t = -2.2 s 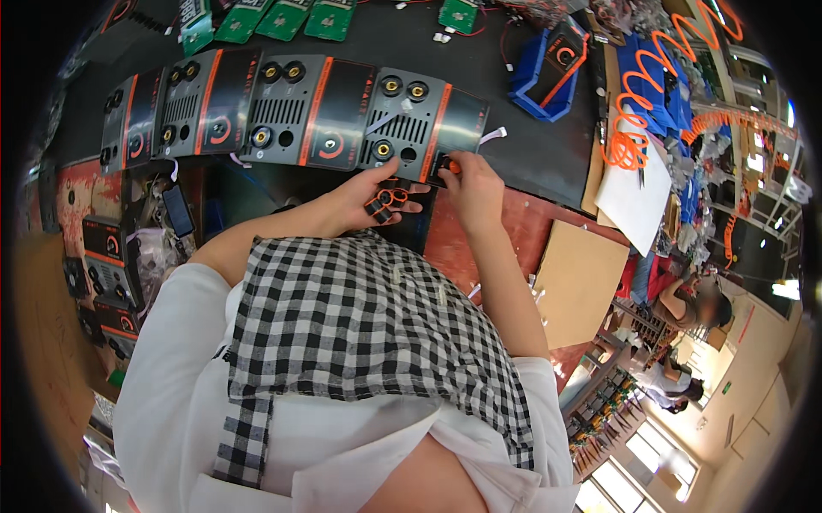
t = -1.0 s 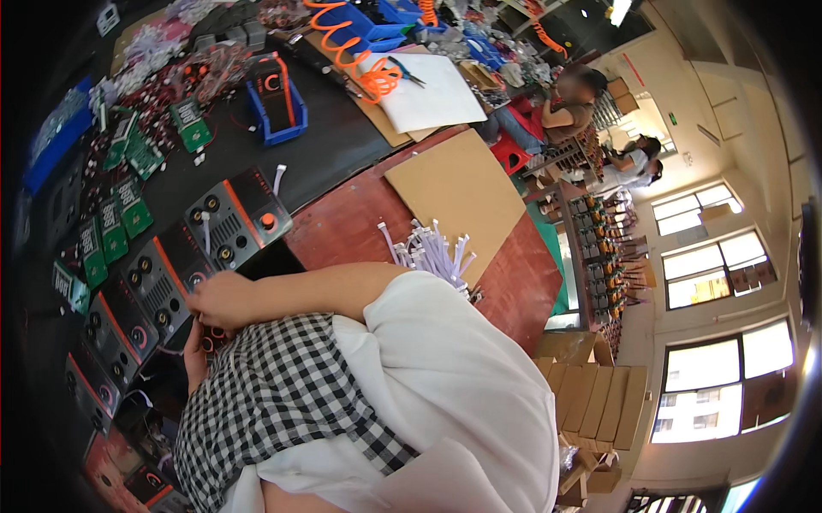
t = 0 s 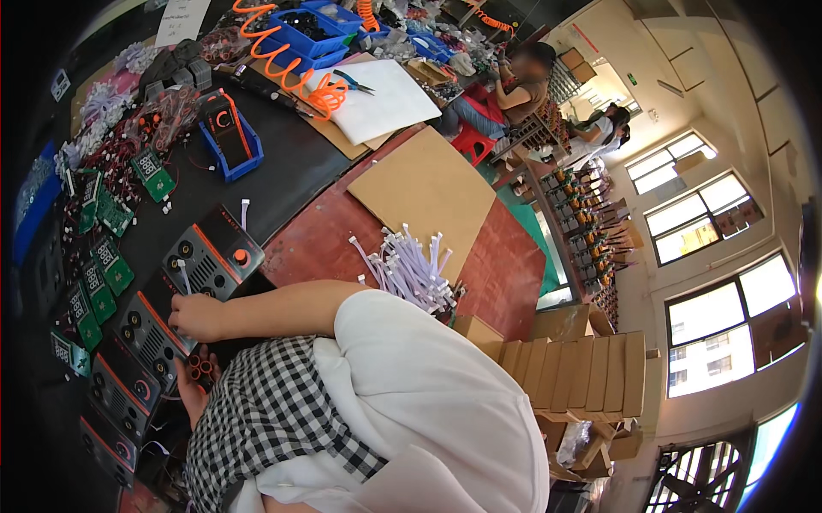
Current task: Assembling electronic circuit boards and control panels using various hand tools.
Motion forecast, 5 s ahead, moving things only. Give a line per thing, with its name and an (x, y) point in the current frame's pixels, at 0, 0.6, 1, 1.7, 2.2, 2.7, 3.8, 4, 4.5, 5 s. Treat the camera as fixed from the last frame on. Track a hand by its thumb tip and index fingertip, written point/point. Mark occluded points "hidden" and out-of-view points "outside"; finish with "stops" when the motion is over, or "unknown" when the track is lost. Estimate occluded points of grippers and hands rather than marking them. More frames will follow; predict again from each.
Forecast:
bunch of black and orange knobs: (199, 368) (201, 367) (201, 369) (199, 372) (200, 370) (200, 374) (199, 367) (201, 367) (193, 392) (195, 423)
left hand: (173, 357)/(191, 347) (173, 354)/(197, 344) (173, 357)/(195, 346) (175, 358)/(196, 345) (177, 357)/(200, 343) (174, 361)/(190, 350) (173, 346)/(198, 334) (174, 346)/(199, 335) (169, 374)/(188, 366) (169, 413)/(180, 393)
right hand: (186, 336)/(178, 325) (192, 332)/(184, 325) (191, 341)/(183, 332) (193, 345)/(184, 333) (196, 344)/(186, 334) (197, 348)/(191, 342) (198, 328)/(190, 320) (197, 324)/(192, 318) (192, 384)/(180, 369) (170, 387)/(156, 379)

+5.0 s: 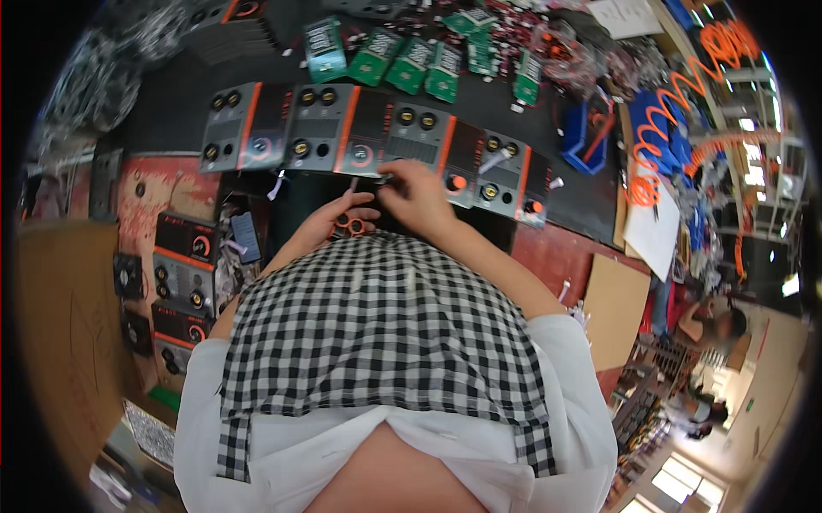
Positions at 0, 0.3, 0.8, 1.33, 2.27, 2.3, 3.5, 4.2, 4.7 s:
bunch of black and orange knobs: (349, 226) (346, 204) (327, 195) (328, 193) (300, 223) (298, 223) (289, 188) (288, 190) (302, 249)
orange-capped control knob: (384, 180) (376, 154) (351, 137) (351, 137) (390, 153) stops
orange-capped control knob: hidden hidden hidden hidden (298, 195) (294, 193) (288, 150) (287, 146) (279, 147)
left hand: (346, 193)/(371, 197) (330, 172)/(354, 180) (319, 161)/(339, 173) (320, 159)/(342, 173) (282, 188)/(309, 187) (280, 187)/(307, 185) (262, 160)/(289, 165) (258, 163)/(287, 165) (271, 232)/(293, 225)
right hand: (387, 188)/(385, 168) (382, 163)/(377, 145) (350, 162)/(348, 149) (352, 164)/(349, 153) (305, 194)/(304, 178) (301, 186)/(302, 168) (294, 145)/(289, 133) (295, 150)/(286, 137) (306, 239)/(290, 232)

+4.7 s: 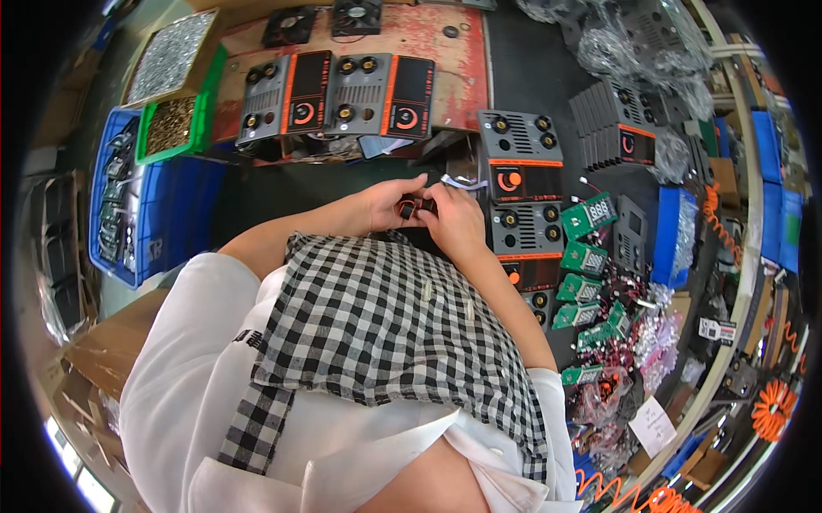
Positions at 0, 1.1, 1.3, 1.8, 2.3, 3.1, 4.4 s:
bunch of black and orange knobs: (410, 206) (382, 152) (382, 151) (381, 148) hidden hidden hidden
orange-capped control knob: (426, 205) (416, 116) (417, 116) (410, 115) (411, 107) stops
orange-capped control knob: hidden hidden hidden hidden (344, 153) (320, 109) (311, 100)
left hand: (423, 173)/(433, 195) (380, 123)/(399, 132) (382, 122)/(401, 131) (379, 120)/(397, 132) (339, 135)/(352, 143) (312, 121)/(330, 123) (405, 195)/(412, 211)
right hand: (424, 213)/(431, 196) (418, 126)/(425, 112) (419, 128)/(426, 115) (410, 131)/(417, 115) (349, 167)/(347, 148) (329, 119)/(330, 106) (521, 277)/(526, 272)

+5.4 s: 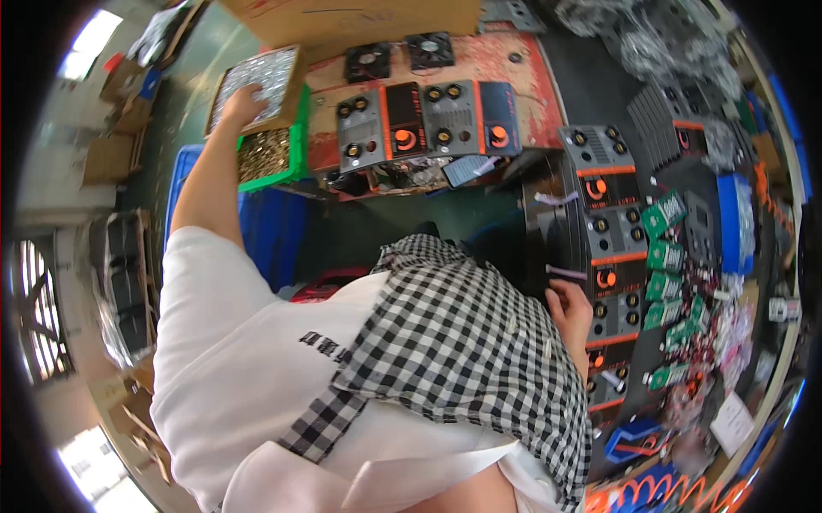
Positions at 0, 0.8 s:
handful of small silver fasteners: (254, 97) (226, 97)
left hand: (267, 102)/(260, 86) (228, 79)/(234, 80)
right hand: (552, 293)/(556, 285) (517, 281)/(521, 274)

